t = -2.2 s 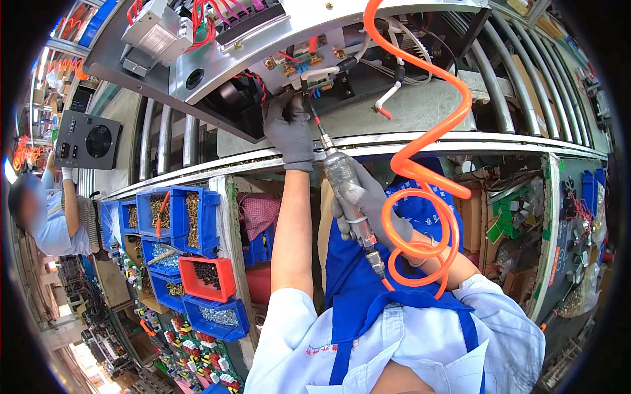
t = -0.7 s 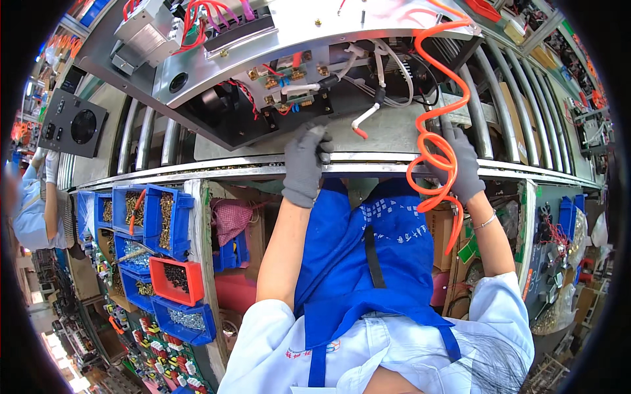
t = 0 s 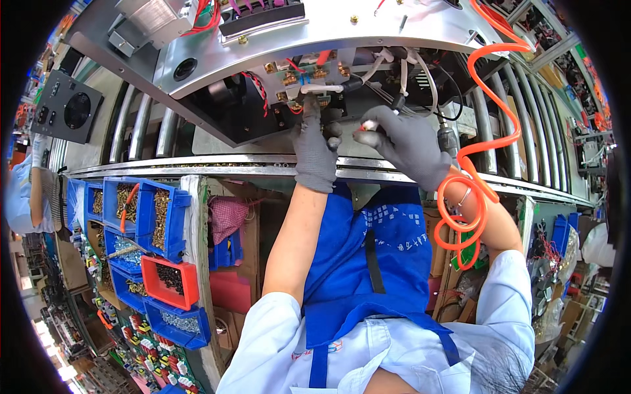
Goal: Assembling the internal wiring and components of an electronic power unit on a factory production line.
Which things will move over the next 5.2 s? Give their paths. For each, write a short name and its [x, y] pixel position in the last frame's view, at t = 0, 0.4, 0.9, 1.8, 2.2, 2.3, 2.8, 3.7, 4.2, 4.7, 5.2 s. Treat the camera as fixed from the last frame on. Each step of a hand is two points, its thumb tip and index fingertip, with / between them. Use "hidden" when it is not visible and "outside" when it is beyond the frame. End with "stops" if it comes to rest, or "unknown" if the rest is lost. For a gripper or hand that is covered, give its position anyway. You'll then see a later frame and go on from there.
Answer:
pneumatic screwdriver with orange coiled hose: [448, 146] [448, 146] [448, 146] [448, 146] [435, 158] [433, 156] [431, 247] [397, 257] [369, 227] [360, 222] [346, 205]
white sleeved cable with red terminal: [373, 123] [360, 109] [352, 99] [347, 98] [357, 99] [357, 99] [357, 99] [357, 99] [345, 93] [340, 87] [346, 84]
left hand: [307, 98]/[323, 105] [307, 94]/[324, 112] [306, 96]/[324, 111] [305, 94]/[322, 111] [316, 140]/[321, 135] [318, 142]/[327, 138] [317, 146]/[328, 143] [331, 134]/[330, 136] [331, 94]/[359, 89] [314, 85]/[341, 86] [318, 92]/[348, 88]
right hand: [359, 140]/[368, 123] [344, 120]/[356, 107] [340, 106]/[349, 99] [335, 112]/[365, 105] [420, 165]/[436, 139] [418, 179]/[427, 160] [444, 256]/[416, 218] [392, 278]/[381, 213] [340, 240]/[356, 186] [340, 224]/[361, 172] [318, 221]/[336, 177]

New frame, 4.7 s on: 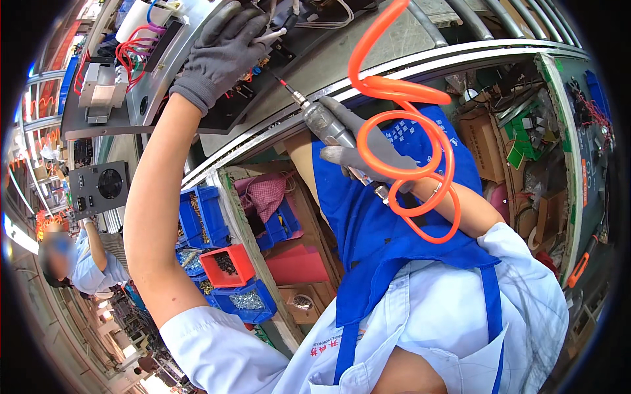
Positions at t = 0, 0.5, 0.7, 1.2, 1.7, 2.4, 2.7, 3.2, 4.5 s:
pneumatic screwdriver with orange coiled hose: [333, 133] [325, 126] [316, 130] [313, 129] [303, 138] [299, 138] [304, 153] [301, 147] [560, 126]
white sleeved cable with red terminal: [271, 36] [275, 31] [264, 37] [261, 42] [263, 42] [262, 50] stops
left hand: [250, 49]/[273, 36] [258, 51]/[280, 33] [265, 47]/[287, 30] [261, 55]/[272, 41] [253, 62]/[266, 43] [230, 84]/[235, 68] [241, 105]/[222, 113] [241, 91]/[226, 102] [259, 86]/[237, 95]
right hand: [334, 148]/[334, 92] [324, 157]/[318, 109] [320, 156]/[319, 123] [315, 156]/[312, 105] [314, 159]/[315, 111] [294, 163]/[296, 116] [301, 171]/[294, 118] [300, 141]/[287, 116] [558, 92]/[541, 90]

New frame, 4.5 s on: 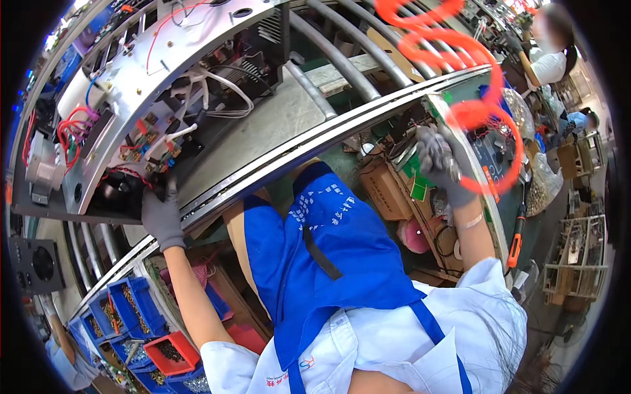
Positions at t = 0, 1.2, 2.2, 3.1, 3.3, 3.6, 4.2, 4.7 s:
pneumatic screwdriver with orange coiled hose: [439, 158] [415, 105] stops
white sleeved cable with red terminal: [181, 133] [181, 133] [181, 133] [198, 140] [203, 142] [200, 142] [191, 135] [186, 133]
left hand: [172, 180]/[152, 189] [148, 151]/[167, 150] [191, 144]/[182, 149] [163, 146]/[174, 147] [174, 138]/[177, 154] [171, 138]/[164, 160] [188, 137]/[174, 141] [165, 144]/[179, 144]
right hand: [439, 125]/[423, 130] [226, 148]/[213, 129] [226, 116]/[205, 103] [198, 142]/[184, 121] [201, 140]/[190, 126] [200, 139]/[187, 125] [202, 129]/[184, 116] [198, 127]/[182, 116]

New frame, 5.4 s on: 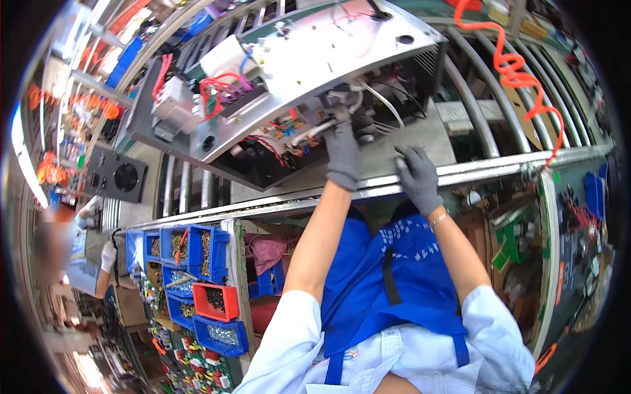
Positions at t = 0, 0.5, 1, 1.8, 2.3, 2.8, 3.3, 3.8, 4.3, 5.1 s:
open metal power unit chassis: [291, 98] [291, 98] [291, 98] [291, 98] [295, 93] [253, 116] [159, 153] stops
flat grey pallet board: [375, 156] [375, 156] [375, 156] [375, 156] [375, 156] [315, 170] [197, 189] stops
left hand: [348, 108]/[360, 112] [329, 145]/[293, 143] [321, 135]/[289, 142] [307, 124]/[275, 124] [216, 141]/[193, 149] [321, 191]/[291, 175] [314, 192]/[291, 173] [307, 186]/[282, 172] [341, 176]/[314, 162] [289, 250]/[309, 210]
right hand: [402, 162]/[401, 149] [403, 160]/[401, 150] [401, 161]/[400, 151] [409, 157]/[410, 144] [427, 81]/[428, 67] [365, 100]/[369, 90] [342, 98]/[349, 80] [455, 147]/[466, 119] [430, 154]/[449, 128] [452, 139]/[466, 121]

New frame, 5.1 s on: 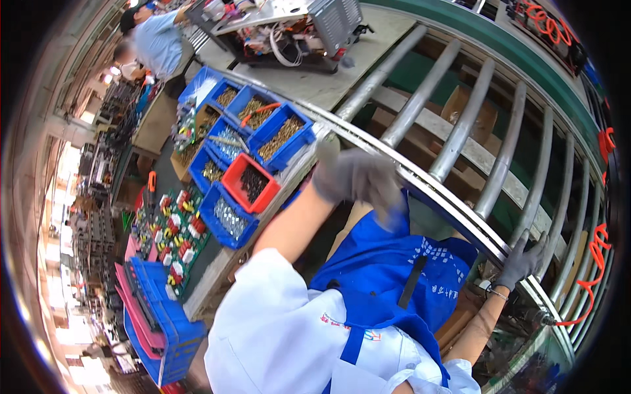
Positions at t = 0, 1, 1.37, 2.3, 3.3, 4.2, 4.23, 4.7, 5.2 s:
left hand: [386, 203]/[414, 183] [218, 105]/[215, 101] [253, 88]/[240, 86] [251, 16]/[251, 27] [253, 17]/[246, 30] [247, 42]/[252, 51] [247, 41]/[252, 51] [248, 41]/[258, 43] [251, 39]/[258, 45]

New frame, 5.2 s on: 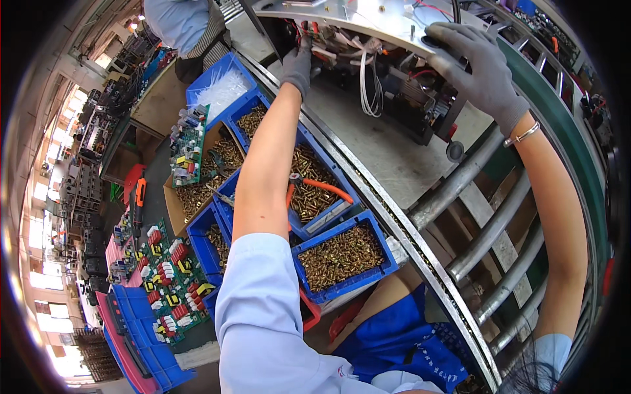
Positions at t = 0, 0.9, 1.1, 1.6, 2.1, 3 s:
left hand: [306, 36]/[313, 47] [339, 40]/[338, 55] [370, 54]/[367, 73] [550, 326]/[572, 301] [499, 377]/[524, 337] [325, 46]/[323, 15]
right hand: [438, 59]/[434, 28] [422, 49]/[427, 21] [436, 79]/[453, 35] [498, 375]/[519, 364] [501, 378]/[521, 371] [508, 361]/[527, 359]

